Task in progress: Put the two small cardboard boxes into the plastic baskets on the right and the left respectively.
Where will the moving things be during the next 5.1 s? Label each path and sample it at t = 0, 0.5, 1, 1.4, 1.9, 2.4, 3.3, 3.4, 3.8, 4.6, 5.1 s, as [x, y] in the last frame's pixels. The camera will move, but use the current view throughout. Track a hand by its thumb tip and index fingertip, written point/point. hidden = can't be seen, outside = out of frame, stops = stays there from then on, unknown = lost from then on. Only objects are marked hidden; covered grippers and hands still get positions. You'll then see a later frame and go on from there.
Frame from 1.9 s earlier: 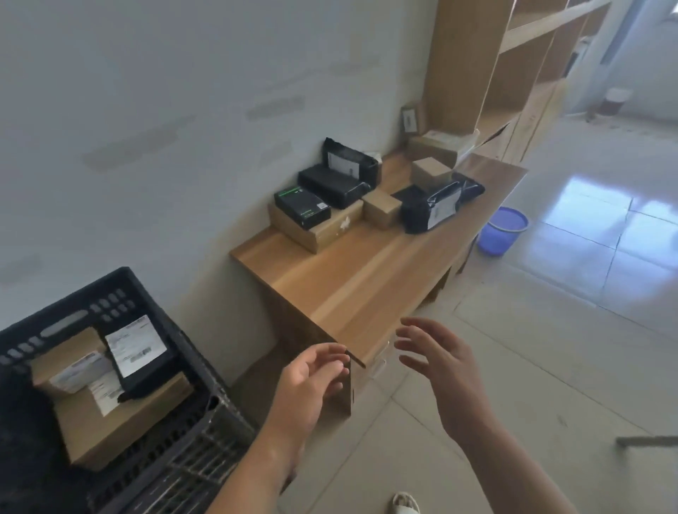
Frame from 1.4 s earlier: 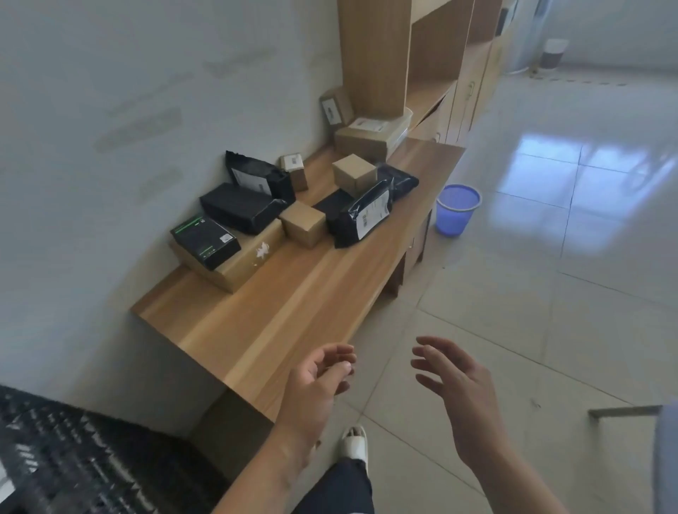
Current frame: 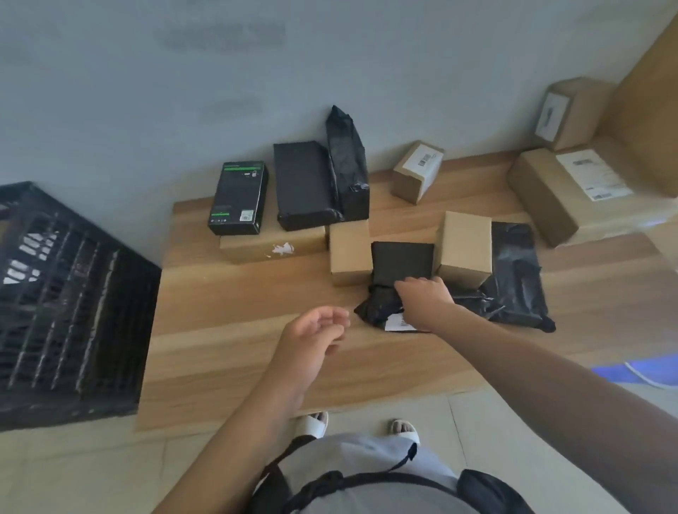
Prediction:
black plastic package with white label: [422, 309] [369, 283] [405, 315] [413, 353] [453, 340] [503, 317] [484, 335] [480, 339] [417, 371] outside outside
left hand: [337, 328]/[350, 319] [339, 350]/[300, 335] [389, 354]/[356, 330] [392, 375]/[389, 318] [444, 290]/[453, 196] [486, 361]/[452, 302] [468, 387]/[447, 330] [465, 394]/[442, 335] [391, 432]/[376, 367] outside outside
right hand: [411, 305]/[400, 292] [387, 270]/[382, 258] [454, 305]/[439, 297] [463, 344]/[446, 285] [485, 346]/[475, 317] [554, 334]/[527, 312] [539, 345]/[503, 316] [533, 351]/[501, 322] [476, 373]/[446, 352] outside outside

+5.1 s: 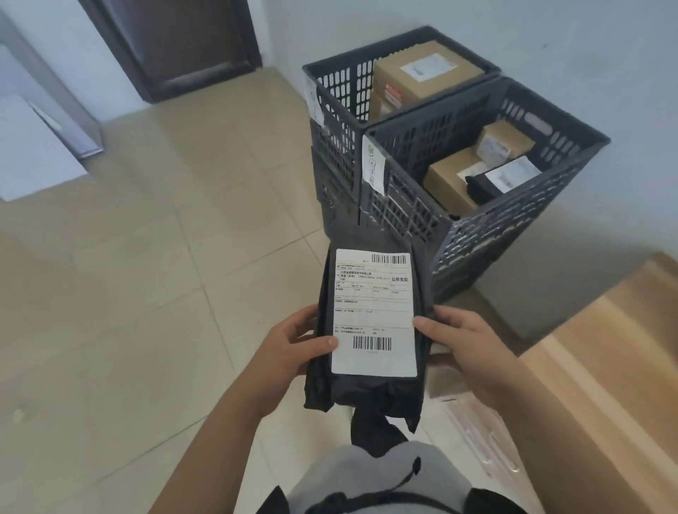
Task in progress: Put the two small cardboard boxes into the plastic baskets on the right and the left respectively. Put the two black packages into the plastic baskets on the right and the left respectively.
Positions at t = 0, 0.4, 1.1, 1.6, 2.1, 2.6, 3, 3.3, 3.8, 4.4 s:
black plastic package with white label: [371, 320] [370, 202] [410, 101] [438, 121] [439, 186] [441, 234] [445, 226] [444, 232] [447, 217] [447, 217]
left hand: [337, 342]/[336, 309] [340, 214]/[339, 198] [400, 97]/[402, 97] [436, 117]/[435, 118] [439, 178]/[433, 185] [435, 229]/[432, 230] [439, 219]/[454, 210] [426, 250]/[466, 231] [454, 221]/[467, 215] [452, 144]/[463, 144]
right hand: [416, 318]/[399, 315] [407, 212]/[396, 206] [426, 121]/[428, 124] [511, 145]/[540, 157] [520, 187]/[568, 170] [522, 190]/[569, 176] [522, 188]/[566, 183] [522, 186]/[568, 179] [520, 178]/[568, 171] [490, 189]/[525, 191]

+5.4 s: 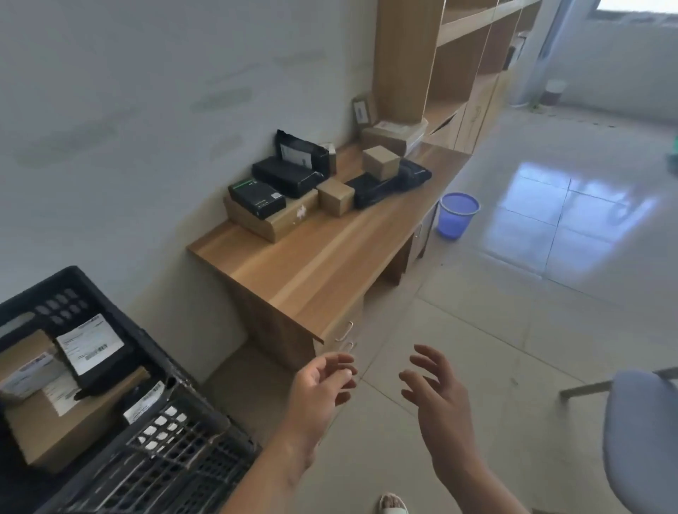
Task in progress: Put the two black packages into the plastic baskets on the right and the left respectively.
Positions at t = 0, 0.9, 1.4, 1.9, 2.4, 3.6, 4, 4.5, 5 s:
small cardboard box: [380, 162] [380, 162] [380, 162] [380, 158] [388, 143] [410, 142] [426, 118] [435, 111] [439, 117]
left hand: [344, 372]/[354, 365] [416, 220]/[421, 213] [397, 178]/[400, 174] [382, 182]/[382, 177] [383, 151]/[373, 154] [413, 134]/[403, 153] [429, 109]/[398, 118] [445, 102]/[412, 104] [445, 118]/[419, 111]
right hand: [404, 373]/[410, 348] [459, 224]/[460, 208] [423, 170]/[428, 161] [377, 168]/[382, 155] [400, 131]/[391, 143] [426, 152]/[417, 125] [447, 112]/[423, 106] [453, 106]/[425, 107] [457, 108]/[430, 109]

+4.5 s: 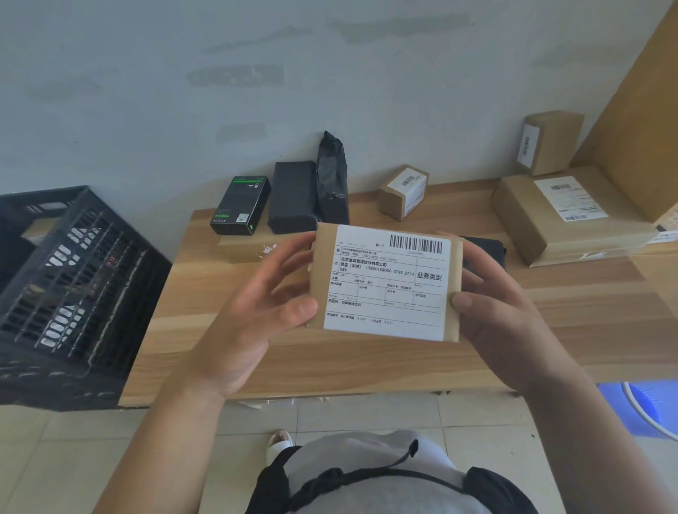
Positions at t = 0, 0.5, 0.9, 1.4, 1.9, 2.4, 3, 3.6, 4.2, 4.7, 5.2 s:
small cardboard box: [386, 282] [377, 304] [287, 354] outside outside outside outside outside outside [46, 251] [40, 251]
left hand: [323, 302]/[320, 238] [310, 334]/[308, 264] [211, 402]/[211, 318] outside unknown
right hand: [450, 304]/[427, 247] [442, 320]/[421, 261] [350, 362]/[333, 300] outside outside outside outside outside outside [39, 261]/[41, 236] [31, 261]/[35, 232]

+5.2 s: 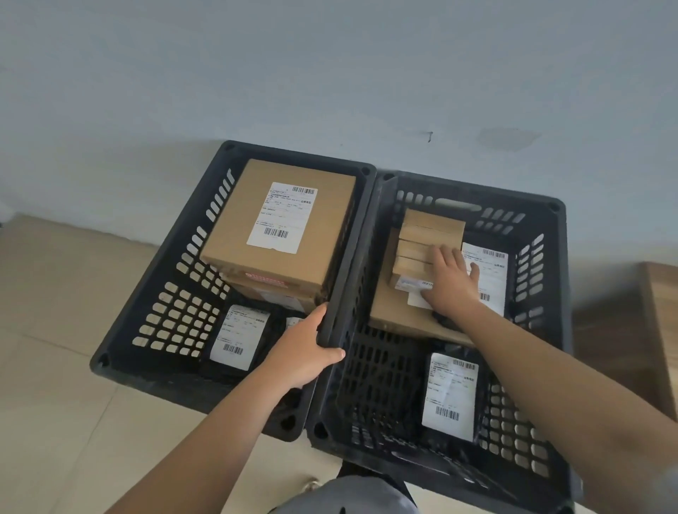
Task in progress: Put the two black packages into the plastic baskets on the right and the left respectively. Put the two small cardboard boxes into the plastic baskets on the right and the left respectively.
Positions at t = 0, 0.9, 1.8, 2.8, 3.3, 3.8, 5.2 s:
left hand: [345, 348]/[331, 296] outside outside outside outside outside unknown
right hand: [430, 290]/[435, 244] outside unknown

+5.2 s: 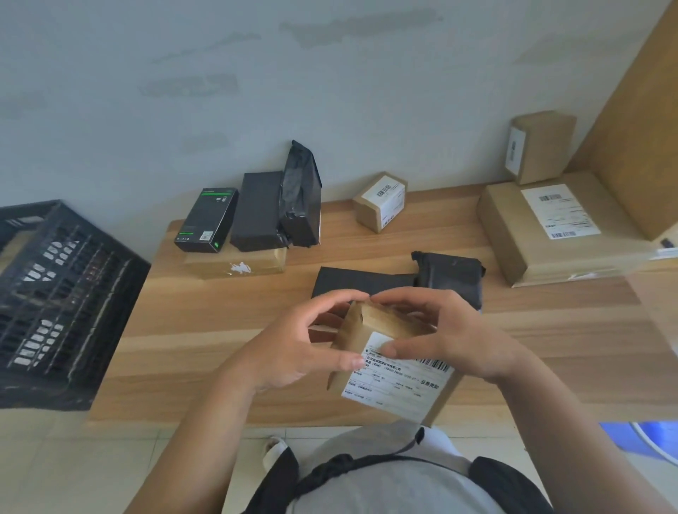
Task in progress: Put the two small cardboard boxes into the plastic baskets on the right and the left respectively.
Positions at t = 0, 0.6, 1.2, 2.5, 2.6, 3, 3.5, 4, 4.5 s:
small cardboard box: [394, 364] [379, 286] [376, 305] [241, 439] [151, 503] outside hidden hidden outside
left hand: [367, 359]/[369, 293] [318, 278]/[316, 234] [302, 299]/[296, 245] [218, 458]/[220, 333] [169, 512]/[172, 369] outside outside outside outside
right hand: [383, 351]/[371, 303] [430, 355]/[435, 226] [442, 362]/[435, 236] [378, 443]/[364, 302] [329, 481]/[309, 327] outside outside outside outside

